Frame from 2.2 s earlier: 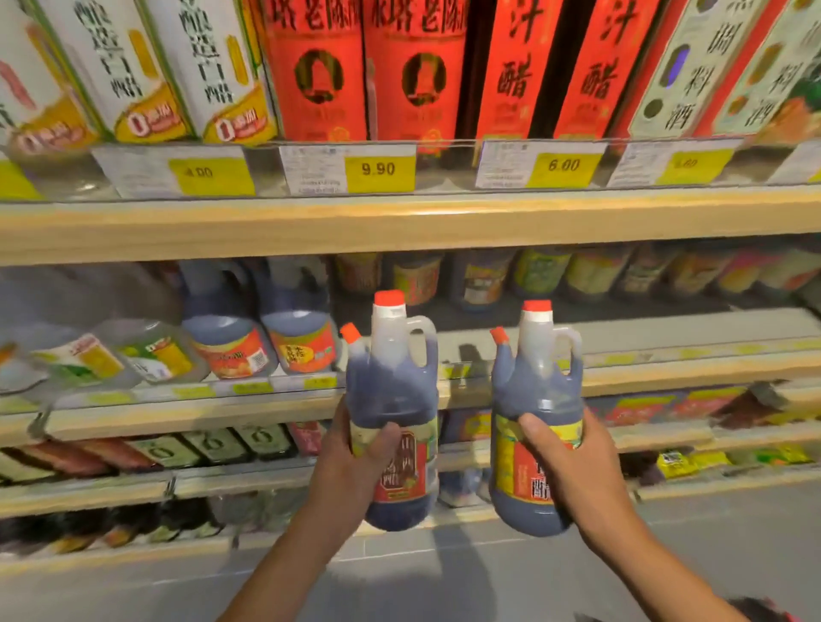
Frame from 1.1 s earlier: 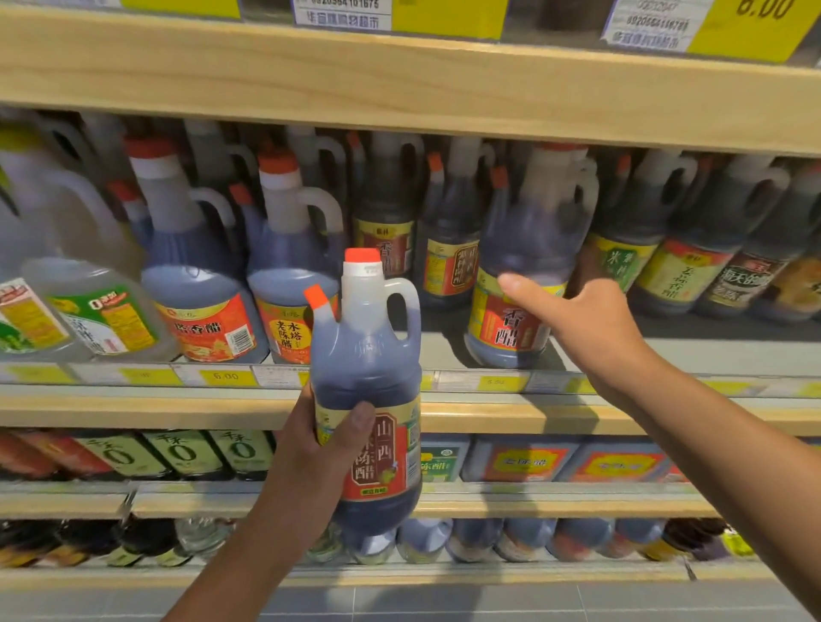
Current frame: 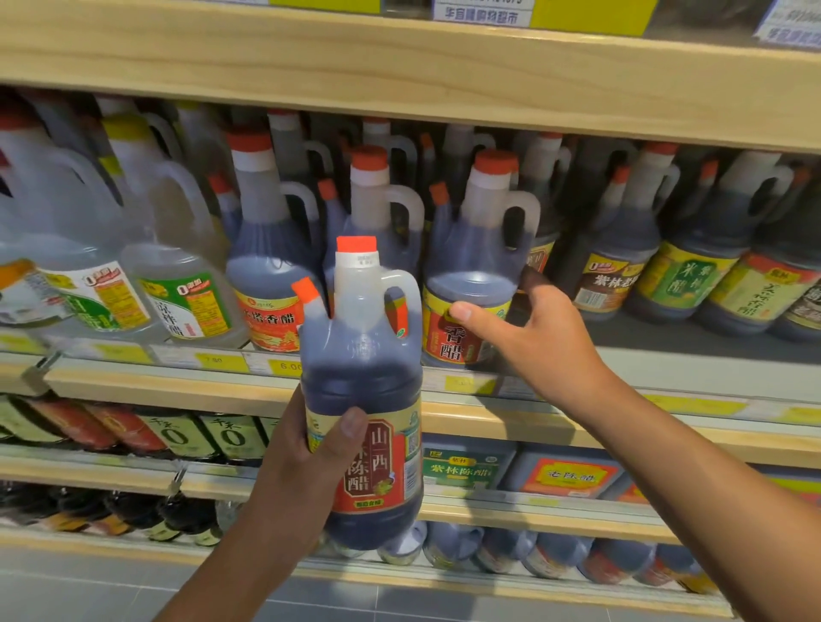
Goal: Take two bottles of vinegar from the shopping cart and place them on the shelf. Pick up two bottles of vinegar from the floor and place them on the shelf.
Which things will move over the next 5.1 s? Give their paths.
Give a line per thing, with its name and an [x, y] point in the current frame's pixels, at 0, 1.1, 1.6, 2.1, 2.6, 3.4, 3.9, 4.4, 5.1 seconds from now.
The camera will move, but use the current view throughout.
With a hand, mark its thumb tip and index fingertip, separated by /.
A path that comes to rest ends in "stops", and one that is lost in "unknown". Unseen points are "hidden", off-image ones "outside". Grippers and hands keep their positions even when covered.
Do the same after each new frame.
vinegar bottle with red and cream label: [363, 400] [665, 330] [619, 274] [606, 284] [574, 281] [559, 287] stops
left hand: [353, 439]/[357, 376] [583, 354]/[555, 299] [491, 331]/[445, 259] [473, 332]/[429, 268] [455, 339]/[424, 264] [485, 323]/[463, 256] outside outside outside
right hand: [460, 304]/[475, 281] [645, 392]/[613, 355] [584, 322]/[591, 291] [575, 361]/[577, 320] [549, 364]/[558, 320] [574, 352]/[615, 319] outside outside outside

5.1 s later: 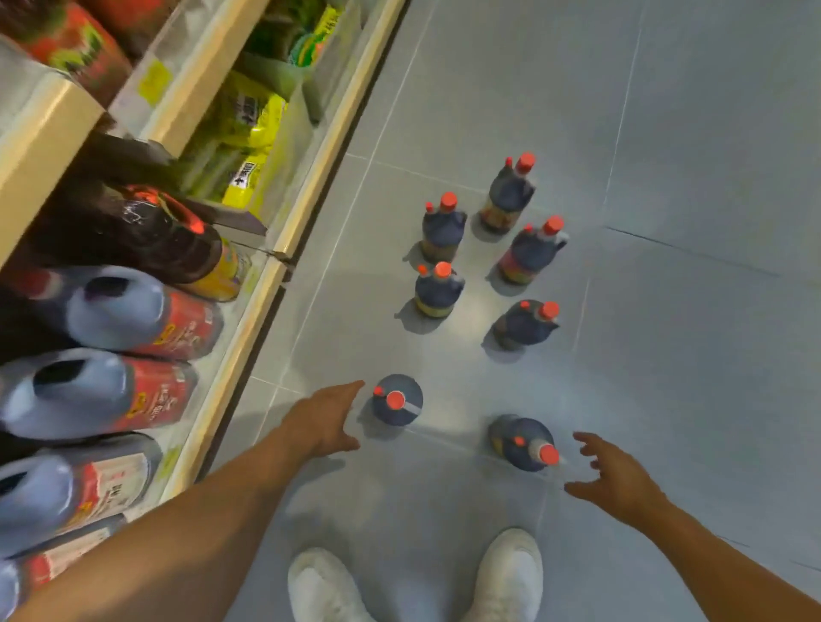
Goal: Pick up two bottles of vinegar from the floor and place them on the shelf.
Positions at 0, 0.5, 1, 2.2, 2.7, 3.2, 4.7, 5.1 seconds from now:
vinegar bottle with brown and yellow label: [398, 400] [417, 395] [427, 369] hidden hidden hidden hidden hidden
vinegar bottle with green label: [523, 442] [508, 414] [533, 394] hidden hidden hidden hidden hidden
left hand: [365, 443]/[361, 376] [431, 423]/[417, 362] [450, 393]/[429, 339] unknown
right hand: [562, 492]/[571, 440] [495, 457]/[528, 417] [506, 417]/[536, 394] unknown

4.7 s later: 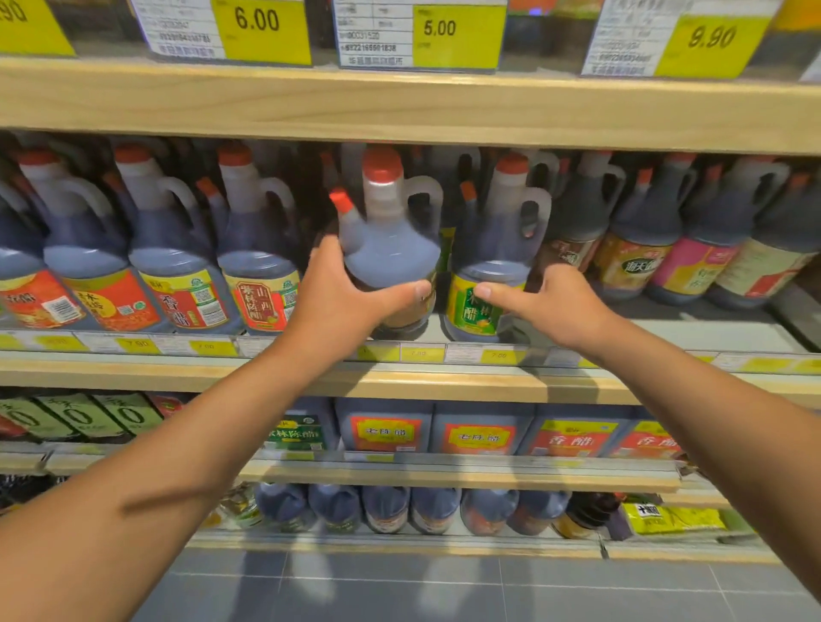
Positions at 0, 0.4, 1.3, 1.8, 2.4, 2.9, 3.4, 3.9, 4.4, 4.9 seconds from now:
vinegar bottle with brown and yellow label: [389, 257] [396, 258] [387, 257] [341, 255] stops
vinegar bottle with green label: [494, 257] [493, 258] [483, 253] [483, 253] [463, 258] [424, 256] stops
left hand: [429, 287]/[371, 240] [411, 286]/[378, 236] [288, 235]/[238, 230] [284, 237]/[235, 227] [285, 234]/[237, 233] [278, 243]/[232, 218] [482, 389]/[453, 313] outside/[754, 590] outside outside
right hand: [482, 289]/[528, 282] [480, 298]/[505, 274] [386, 189]/[395, 206] [346, 209]/[373, 194] [461, 260]/[486, 287] [412, 257]/[439, 274] [550, 375]/[597, 297] outside outside outside

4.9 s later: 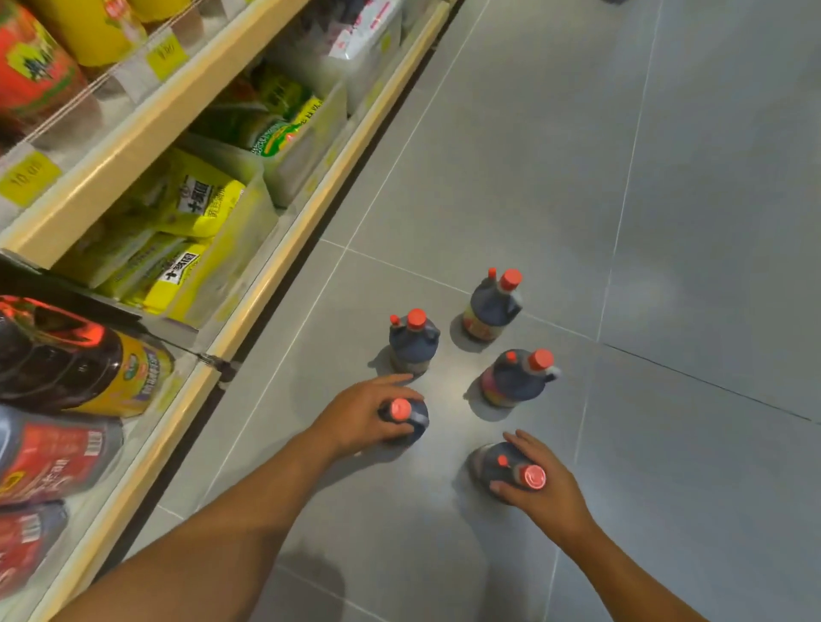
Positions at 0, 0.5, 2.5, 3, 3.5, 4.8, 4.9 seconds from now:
vinegar bottle with pale green and orange label: [404, 418] [382, 415] hidden hidden hidden hidden hidden
left hand: [414, 427]/[420, 391] [390, 407]/[380, 395] unknown

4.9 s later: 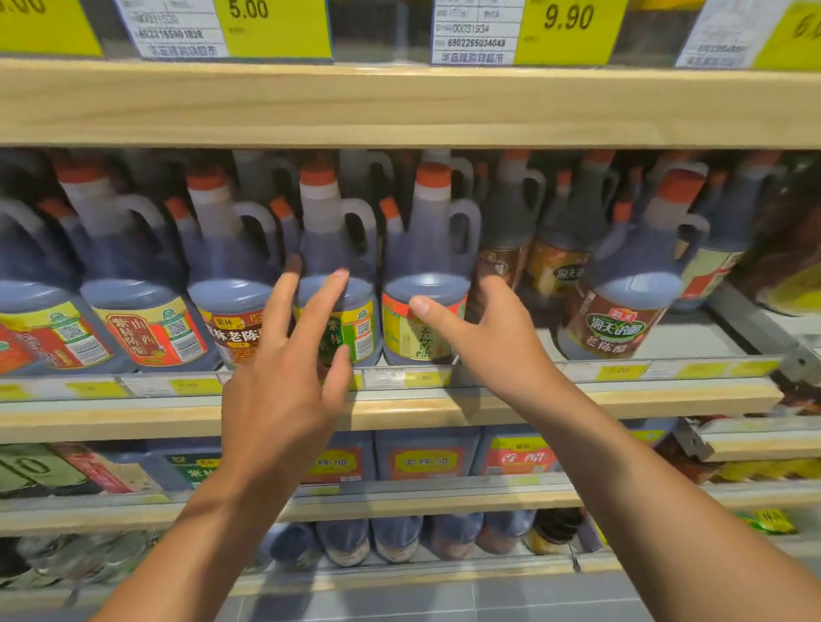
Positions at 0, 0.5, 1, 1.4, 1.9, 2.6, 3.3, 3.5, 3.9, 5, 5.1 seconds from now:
vinegar bottle with maroon and green label: [631, 280] [629, 280] [560, 277] [514, 278] stops
left hand: [348, 345]/[337, 268] [350, 353]/[339, 272] [351, 355]/[343, 272] [351, 356]/[340, 271] [383, 364]/[376, 293] outside outside outside outside outside outside
right hand: [412, 303]/[436, 274] [614, 292]/[646, 294] [552, 299]/[574, 303] [500, 301]/[525, 304] [518, 325]/[578, 273] outside outside outside outside outside outside

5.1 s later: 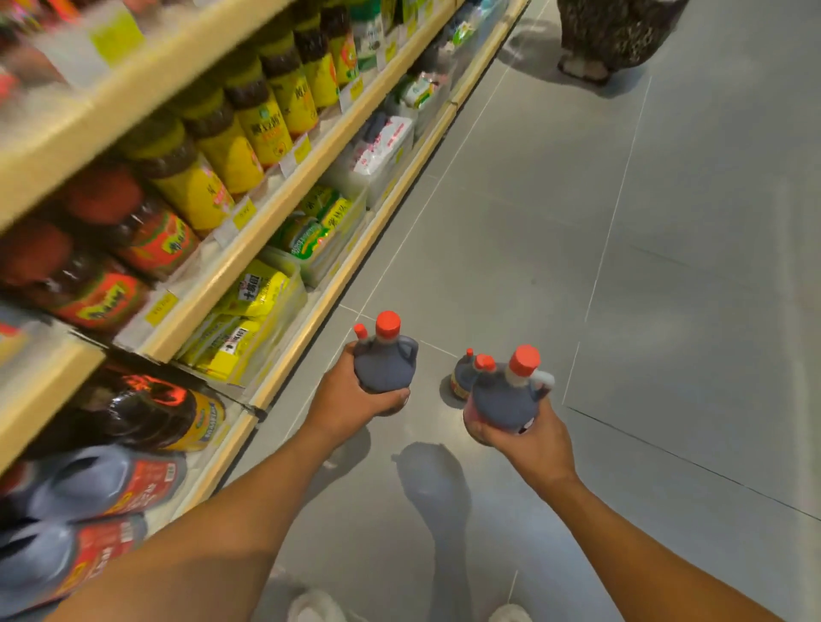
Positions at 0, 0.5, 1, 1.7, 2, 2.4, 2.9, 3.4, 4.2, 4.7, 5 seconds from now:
vinegar bottle with orange label: [385, 363] outside hidden hidden hidden hidden hidden hidden hidden hidden hidden
vinegar bottle with pink label: [504, 398] outside hidden hidden hidden hidden hidden hidden hidden hidden hidden
left hand: [409, 394]/[377, 341] outside unknown
right hand: [473, 419]/[508, 389] outside unknown

